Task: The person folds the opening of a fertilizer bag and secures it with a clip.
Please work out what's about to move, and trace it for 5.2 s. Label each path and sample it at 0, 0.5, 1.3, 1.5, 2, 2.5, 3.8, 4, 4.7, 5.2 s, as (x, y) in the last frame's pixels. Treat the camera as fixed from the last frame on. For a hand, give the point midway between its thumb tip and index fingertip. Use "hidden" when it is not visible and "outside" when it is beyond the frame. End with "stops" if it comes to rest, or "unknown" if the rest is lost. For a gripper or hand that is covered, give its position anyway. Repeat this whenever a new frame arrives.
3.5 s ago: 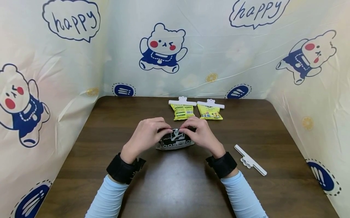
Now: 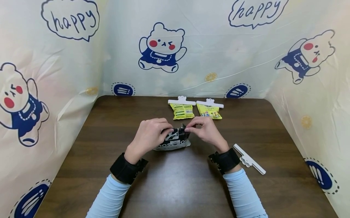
long white bag clip: (249, 159) (249, 159) (249, 159) (249, 159) (249, 159) (249, 159) (226, 148) (225, 149) (217, 146) (209, 128)

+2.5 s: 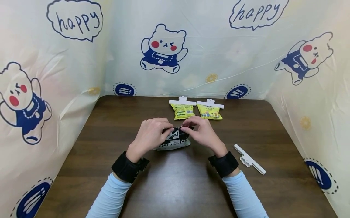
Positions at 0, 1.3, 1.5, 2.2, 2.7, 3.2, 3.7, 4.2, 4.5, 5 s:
long white bag clip: (249, 159) (227, 148) (226, 148) (218, 145) (210, 128) (205, 126) (201, 125) (196, 126) stops
right hand: (178, 128) (220, 150) (218, 151) (213, 143) (207, 130) (202, 129) (198, 128) (194, 129) stops

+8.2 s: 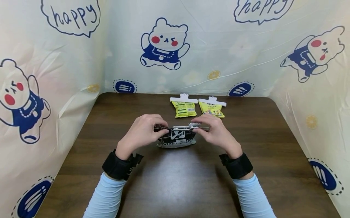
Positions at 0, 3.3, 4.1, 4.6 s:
long white bag clip: (191, 127) (186, 127) (185, 123) (186, 119)

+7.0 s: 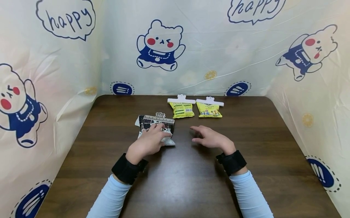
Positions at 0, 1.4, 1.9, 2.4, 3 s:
black and white fertilizer bag: (155, 130) (149, 122) (148, 118) stops
long white bag clip: (159, 118) (153, 109) (152, 106) (152, 106) (151, 104)
left hand: (163, 141) (160, 132) (154, 130) (152, 133) (153, 130)

